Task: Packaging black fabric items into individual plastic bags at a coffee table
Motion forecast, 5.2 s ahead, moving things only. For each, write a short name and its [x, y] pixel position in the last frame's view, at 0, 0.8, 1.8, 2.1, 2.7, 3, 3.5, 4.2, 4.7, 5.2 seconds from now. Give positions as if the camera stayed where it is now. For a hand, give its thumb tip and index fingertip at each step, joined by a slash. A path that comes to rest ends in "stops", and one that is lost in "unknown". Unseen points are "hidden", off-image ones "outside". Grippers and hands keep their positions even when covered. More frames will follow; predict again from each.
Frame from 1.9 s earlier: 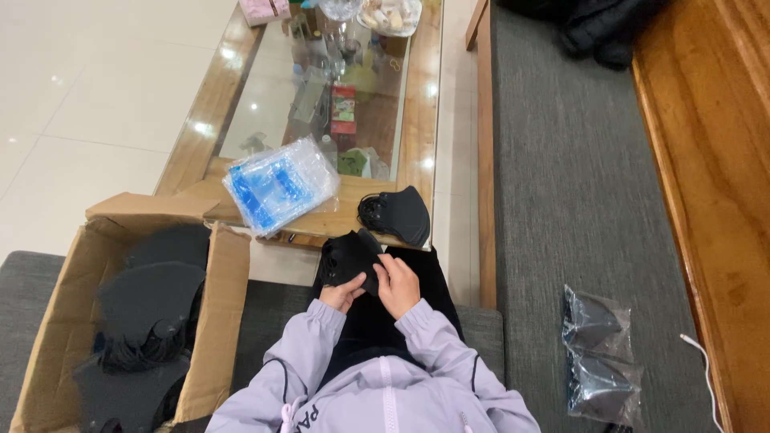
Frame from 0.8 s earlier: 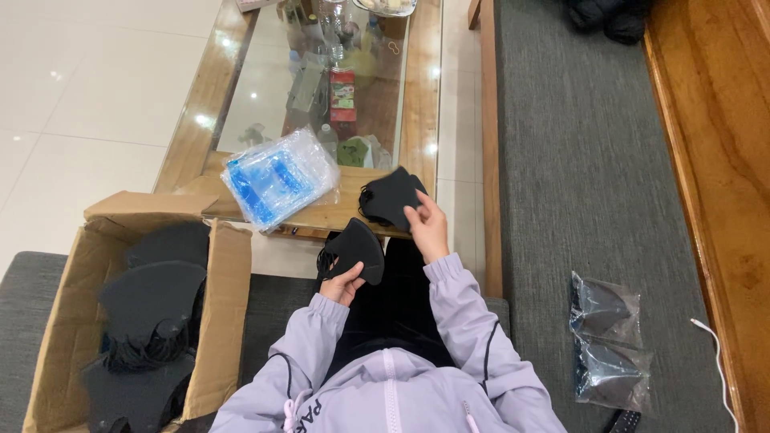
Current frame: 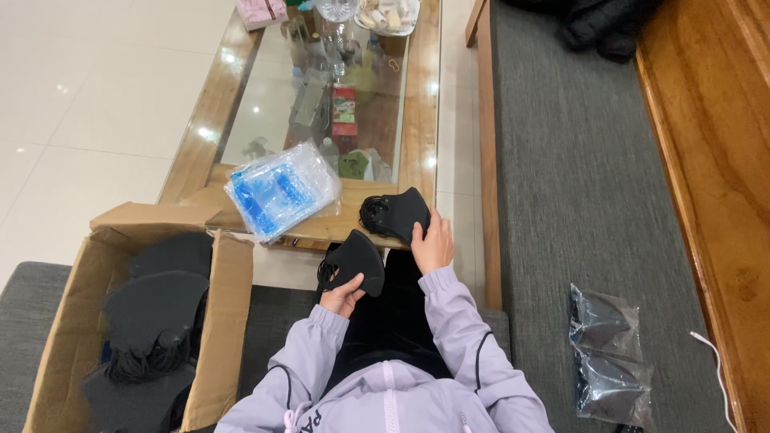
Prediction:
black face mask: hidden hidden hidden hidden [361, 252] [363, 250] [397, 205] [405, 213] stops
left hand: [362, 274]/[353, 259] [367, 273]/[352, 256] [378, 277]/[363, 257] [383, 279]/[368, 262] [362, 268]/[355, 259] stops
right hand: [417, 224]/[431, 207] [400, 229]/[405, 207] [380, 260]/[381, 232] [377, 256]/[374, 237] [366, 272]/[365, 259] [372, 267]/[372, 261] [408, 223]/[410, 218] [417, 227]/[431, 210] [404, 233]/[406, 211] [405, 232]/[406, 211]

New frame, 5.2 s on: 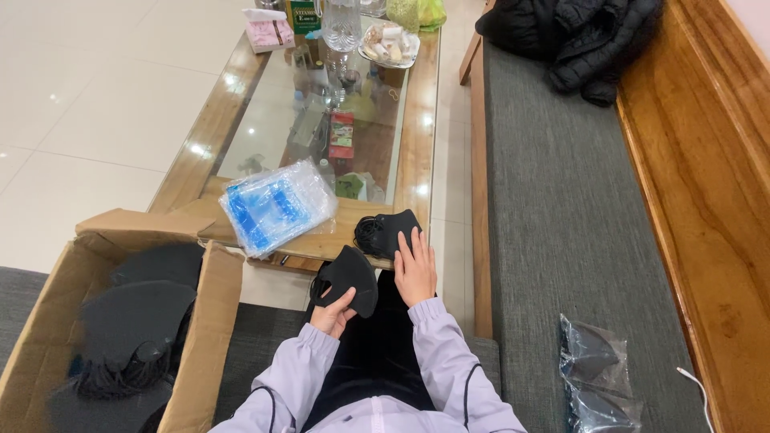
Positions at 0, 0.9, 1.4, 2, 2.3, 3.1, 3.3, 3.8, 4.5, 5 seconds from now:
black face mask: hidden hidden hidden [355, 266] [362, 258] [401, 233] stops
left hand: [355, 288]/[348, 274] [364, 297]/[356, 283] [369, 301]/[361, 291] [357, 290]/[349, 279] [357, 292]/[346, 277] [357, 294]/[347, 276] [358, 294]/[347, 275] [360, 294]/[349, 276] [364, 295]/[356, 282] [371, 303]/[365, 290]
right hand: [397, 252]/[399, 231] [366, 279]/[370, 250] [365, 274]/[363, 269] [362, 284]/[361, 277] [377, 263]/[378, 257] [411, 246]/[425, 231] [395, 250]/[404, 225] [392, 253]/[398, 231] [364, 283]/[375, 249] [370, 278]/[370, 252]

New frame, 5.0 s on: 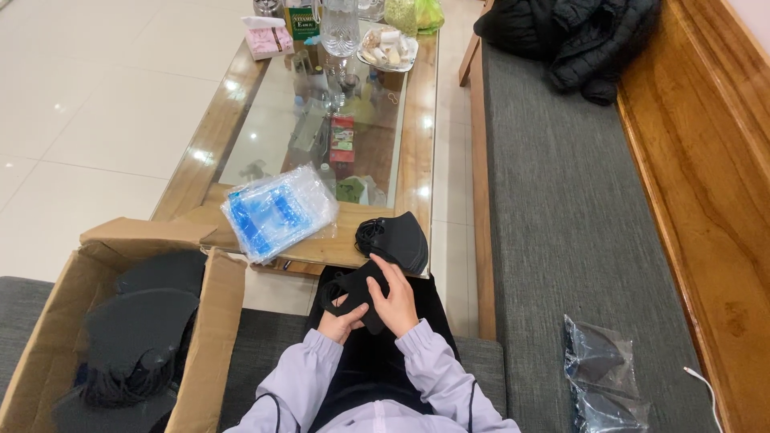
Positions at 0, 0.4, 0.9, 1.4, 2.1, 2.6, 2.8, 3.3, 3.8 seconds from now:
black face mask: hidden hidden [358, 269] [384, 232] [400, 234] stops
left hand: [373, 305]/[366, 292] [371, 304]/[365, 292] [359, 295]/[349, 281] [356, 294]/[344, 279] [357, 294]/[347, 277] [356, 296]/[347, 279] [356, 294]/[348, 278] [365, 296]/[357, 284] [371, 300]/[363, 288]
right hand: [371, 279]/[371, 253] [368, 280]/[366, 273] [366, 288]/[364, 283] [402, 249]/[403, 244] [413, 248]/[426, 230] [396, 255]/[401, 233] [395, 255]/[400, 233] [368, 271]/[375, 244] [365, 279]/[361, 266]

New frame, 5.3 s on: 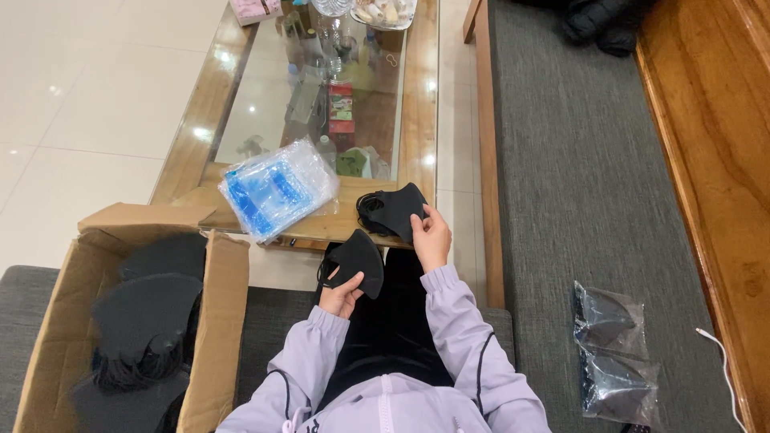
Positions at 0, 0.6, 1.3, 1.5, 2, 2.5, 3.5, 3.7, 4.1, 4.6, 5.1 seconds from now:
black face mask: hidden hidden hidden hidden hidden [362, 247] [405, 211] stops
left hand: [362, 273]/[352, 255] [364, 274]/[355, 258] [371, 276]/[363, 262] [374, 277]/[365, 265] [377, 278]/[367, 268] [361, 270]/[354, 259] [358, 269]/[348, 255] [359, 269]/[350, 255] [358, 271]/[350, 257] [359, 271]/[352, 258] [364, 270]/[358, 260]
right hand: [415, 215]/[422, 207] [415, 219]/[420, 208] [373, 255]/[372, 232] [373, 255]/[368, 229] [368, 256]/[368, 250] [366, 268]/[364, 260] [416, 223]/[426, 211] [414, 225]/[429, 207] [403, 231]/[406, 208] stops

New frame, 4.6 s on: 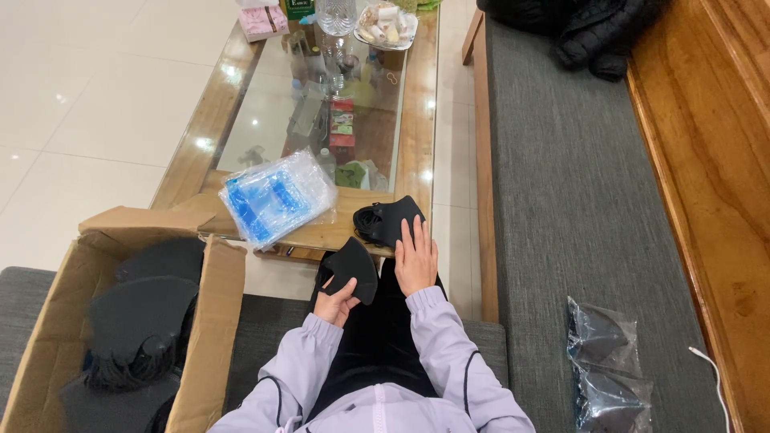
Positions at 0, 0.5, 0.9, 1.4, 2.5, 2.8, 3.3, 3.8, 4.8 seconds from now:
black face mask: hidden hidden hidden hidden [356, 256] [376, 221] [399, 222] stops
left hand: [355, 280]/[349, 267] [360, 278]/[354, 269] [367, 282]/[360, 275] [372, 288]/[364, 282] [363, 282]/[351, 271] [358, 280]/[349, 273] [358, 282]/[349, 270] [358, 283]/[349, 272] [363, 283]/[356, 278]
right hand: [399, 242]/[403, 219] [396, 239]/[402, 217] [364, 262]/[366, 234] [365, 262]/[360, 251] [367, 269]/[364, 263] [394, 239]/[396, 232] [411, 237]/[421, 223] [398, 242]/[403, 220] [395, 241]/[403, 221]

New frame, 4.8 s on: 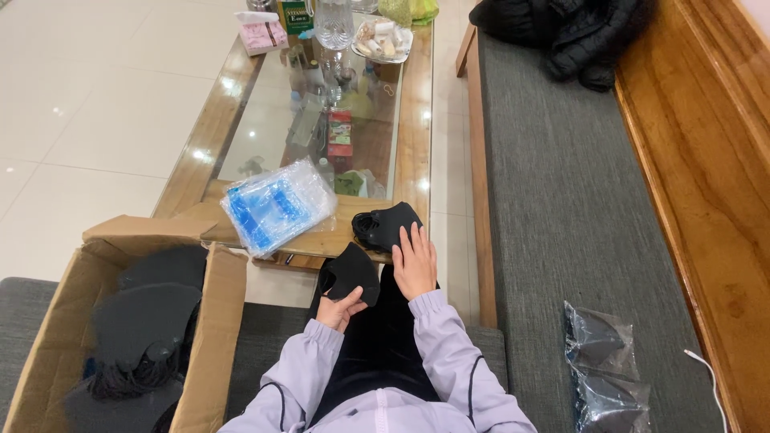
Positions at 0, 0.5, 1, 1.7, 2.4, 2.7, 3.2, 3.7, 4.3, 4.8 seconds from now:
small bunch of black face masks: [353, 273] [346, 273] [373, 229] [398, 229] hidden hidden hidden hidden hidden hidden
thick stack of black face masks: [387, 230] [387, 230] [387, 230] [387, 230] [384, 219] [390, 197] [382, 195] stops
left hand: [363, 289]/[356, 283] [362, 288]/[356, 280] [360, 290]/[359, 279] [361, 290]/[361, 278] [370, 253]/[365, 234] [373, 235]/[378, 203] [378, 241]/[389, 211] [377, 242]/[390, 214] [377, 242]/[394, 212] [374, 241]/[396, 207]
right hand: [395, 246]/[402, 226] [362, 274]/[362, 266] [393, 234]/[396, 231] [405, 240]/[427, 225] [392, 245]/[413, 234] [390, 237]/[403, 221] [394, 245]/[400, 219] stops

